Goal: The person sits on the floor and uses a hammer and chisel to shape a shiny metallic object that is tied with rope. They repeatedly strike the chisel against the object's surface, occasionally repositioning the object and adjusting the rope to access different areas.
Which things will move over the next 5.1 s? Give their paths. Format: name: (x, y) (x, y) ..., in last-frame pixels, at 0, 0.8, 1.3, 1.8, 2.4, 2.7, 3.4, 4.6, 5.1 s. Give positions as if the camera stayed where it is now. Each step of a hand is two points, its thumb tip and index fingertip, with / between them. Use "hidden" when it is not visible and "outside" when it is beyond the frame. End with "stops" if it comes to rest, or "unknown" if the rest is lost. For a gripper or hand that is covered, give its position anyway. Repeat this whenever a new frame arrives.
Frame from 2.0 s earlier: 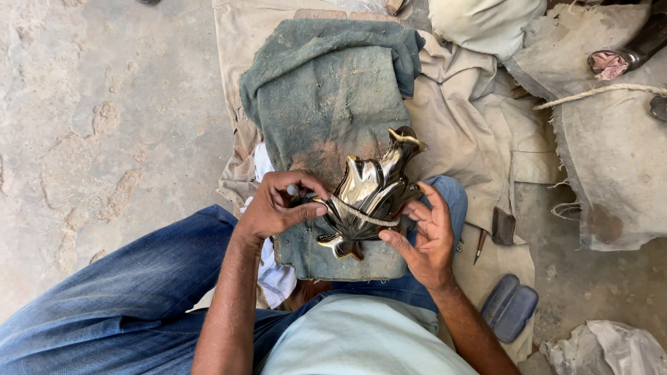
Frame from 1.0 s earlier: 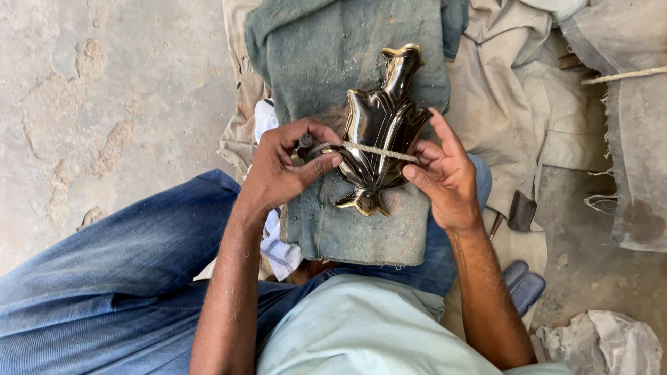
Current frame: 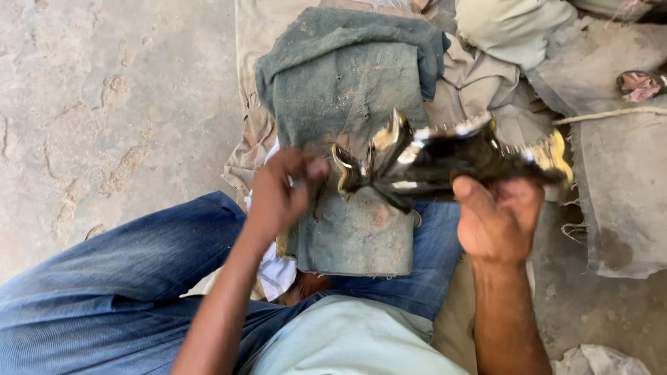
shiny brass flower-shaped vase: (443, 159) (356, 213) (349, 208) (375, 212) (395, 211) (385, 221) (379, 206) (376, 213) (376, 213)
thin beige rope: (366, 189) (349, 168) (349, 168) (349, 168) (355, 167) (358, 165) (375, 178) (371, 196) (364, 204)
small steel chisel: hidden (335, 313) (357, 311) (362, 330) (360, 296) (345, 259) (320, 196) (303, 186) (384, 136)
left hand: (322, 162)/(303, 174) (365, 306)/(370, 272) (358, 293)/(360, 279) (368, 320)/(369, 299) (367, 313)/(395, 279) (339, 267)/(366, 199) (330, 214)/(345, 158) (289, 203)/(305, 184) (384, 153)/(394, 135)
right hand: (458, 185)/(468, 175) (385, 257)/(362, 244) (414, 38)/outside (410, 138)/(420, 110) (418, 194)/(405, 173) (396, 181)/(395, 165) (410, 230)/(407, 223) (417, 199)/(401, 177) (477, 196)/(544, 179)

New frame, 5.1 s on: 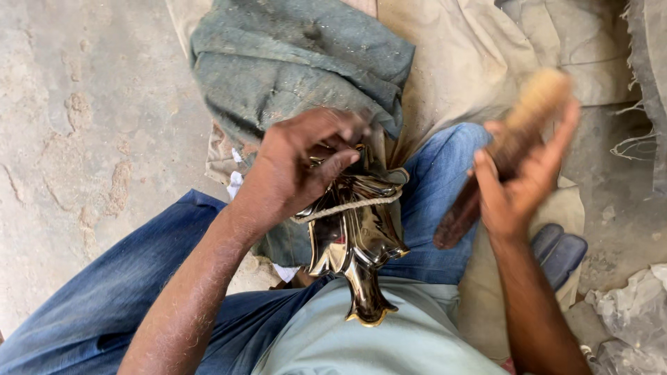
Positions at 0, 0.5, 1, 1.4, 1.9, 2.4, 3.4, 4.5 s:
small steel chisel: (352, 135) (394, 121) (399, 127) (397, 124) (402, 131) (401, 135) (398, 136) (390, 140)
wooden mallet stick: (502, 158) (560, 149) (527, 125) (491, 127) (492, 135) (497, 138) (468, 150) (531, 140)
left hand: (357, 155)/(364, 132) (383, 140)/(399, 110) (372, 136)/(397, 113) (380, 141)/(402, 106) (375, 143)/(406, 112) (374, 143)/(406, 114) (379, 153)/(403, 116) (381, 151)/(408, 125)
right hand: (483, 158)/(561, 125) (462, 205)/(480, 181) (485, 175)/(497, 153) (481, 177)/(490, 156) (477, 176)/(484, 161) (481, 183)/(490, 163) (474, 188)/(482, 165) (473, 186)/(486, 176)

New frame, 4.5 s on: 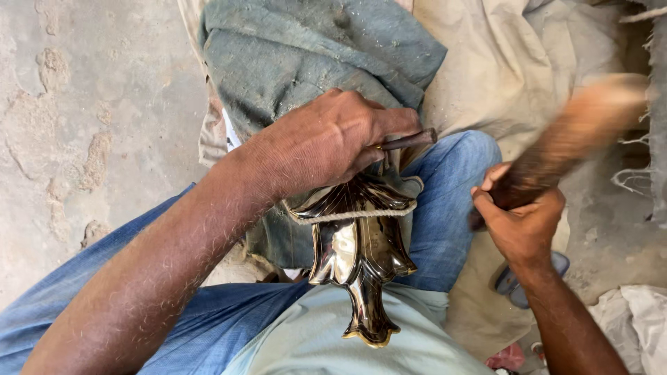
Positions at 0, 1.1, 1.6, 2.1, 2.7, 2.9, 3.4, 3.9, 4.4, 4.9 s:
small steel chisel: (404, 142) (396, 142) (404, 140) (428, 134) (359, 111) (341, 102) (338, 116) (351, 111) (351, 107) (351, 103)
wooden mallet stick: (554, 151) (504, 149) (495, 155) (507, 194) (504, 206) (575, 135) (472, 92) (481, 49) (543, 25) (596, 68)
left hand: (392, 152)/(426, 127) (380, 155)/(417, 127) (386, 156)/(427, 128) (399, 127)/(441, 114) (357, 133)/(364, 103) (344, 136)/(333, 107) (343, 137)/(338, 100) (345, 136)/(343, 90) (346, 137)/(344, 93) (353, 136)/(349, 99)
right hand: (483, 192)/(499, 185) (495, 173)/(512, 163) (464, 198)/(479, 180) (456, 233)/(477, 213) (471, 225)/(484, 206) (512, 205)/(535, 185) (558, 128)/(552, 95) (558, 127)/(550, 81) (551, 120)/(562, 89) (578, 126)/(573, 78)

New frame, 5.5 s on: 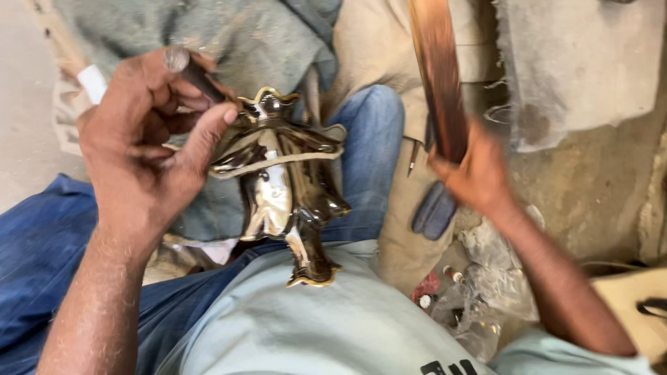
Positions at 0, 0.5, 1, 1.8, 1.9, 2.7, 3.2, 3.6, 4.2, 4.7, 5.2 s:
small steel chisel: (200, 79) (170, 106) (253, 69) (262, 64) (260, 64) (263, 74) (257, 71) (261, 77) (292, 66) (258, 91) (245, 93)
wooden mallet stick: (440, 78) (377, 178) (503, 142) outside (409, 30) (404, 50) (392, 34) (391, 29) (424, 45) (387, 68) (375, 62)
left hand: (229, 116)/(195, 68) (199, 135)/(169, 129) (260, 108)/(246, 59) (260, 105)/(253, 42) (261, 103)/(251, 39) (258, 102)/(257, 41) (257, 100)/(248, 47) (252, 109)/(249, 62) (247, 115)/(233, 82) (249, 112)/(232, 92) (243, 117)/(235, 88)
right hand: (433, 154)/(446, 129) (359, 216)/(374, 197) (436, 163)/(465, 116) (450, 69)/(456, 40) (451, 81)/(462, 45) (446, 86)/(451, 43) (442, 79)/(453, 42) (447, 79)/(459, 32) (487, 78)/(498, 47) (441, 101)/(452, 70) (429, 93)/(433, 53)

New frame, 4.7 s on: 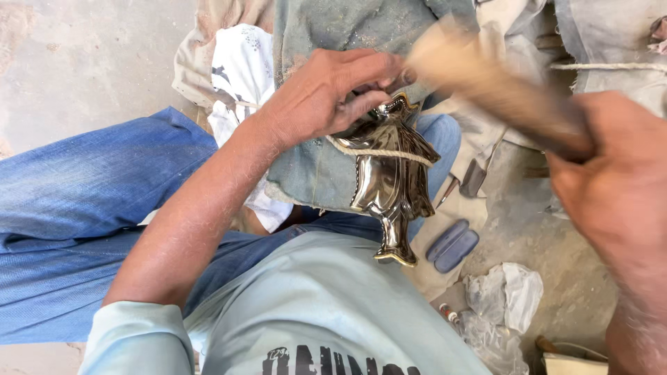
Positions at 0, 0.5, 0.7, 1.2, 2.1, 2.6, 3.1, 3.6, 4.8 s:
small steel chisel: (400, 80) (388, 79) (387, 78) (379, 79) (346, 72) (439, 90) (432, 94) (431, 83) (429, 116)
wooden mallet stick: (505, 96) (500, 88) (591, 75) (548, 79) (616, 162) (451, 168) (488, 151) (473, 129) (432, 179)
left hand: (384, 94)/(380, 74) (377, 96)/(382, 72) (375, 92)/(386, 66) (370, 93)/(383, 66) (374, 78)/(376, 70) (415, 105)/(448, 77) (406, 91)/(441, 82) (402, 86)/(432, 71) (417, 95)/(430, 105)
right hand: (540, 134)/(561, 113) (534, 124)/(555, 95) (537, 120)/(572, 101) (521, 117)/(555, 101) (510, 146)/(547, 144) (422, 202)/(438, 185) (430, 181)/(449, 169) (446, 166)/(455, 151) (403, 201)/(412, 197)

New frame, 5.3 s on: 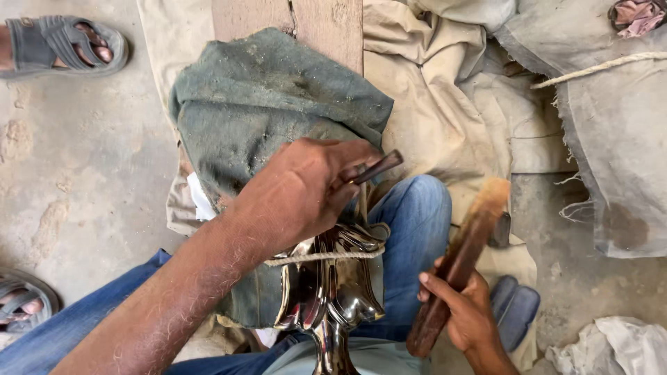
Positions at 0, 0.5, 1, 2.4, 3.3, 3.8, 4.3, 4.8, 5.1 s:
small steel chisel: (374, 169) (377, 170) (376, 168) (306, 157) (375, 172) (373, 186) (383, 180) (384, 195) (372, 180)
wooden mallet stick: (459, 266) (469, 203) (502, 162) (459, 80) (450, 184) (458, 235) (472, 225) (454, 227) (471, 191)
left hand: (351, 181)/(378, 158) (355, 183)/(384, 151) (349, 187)/(376, 155) (322, 183)/(308, 152) (346, 175)/(376, 153) (352, 184)/(390, 175) (360, 175)/(394, 163) (361, 176)/(395, 175) (344, 173)/(382, 163)
right hand: (425, 276)/(435, 264) (425, 255)/(441, 221) (451, 227)/(468, 197) (487, 126)/(468, 105) (461, 236)/(463, 212) (429, 275)/(439, 262) (427, 268)/(442, 249) (431, 270)/(449, 257) (447, 248)/(464, 232)

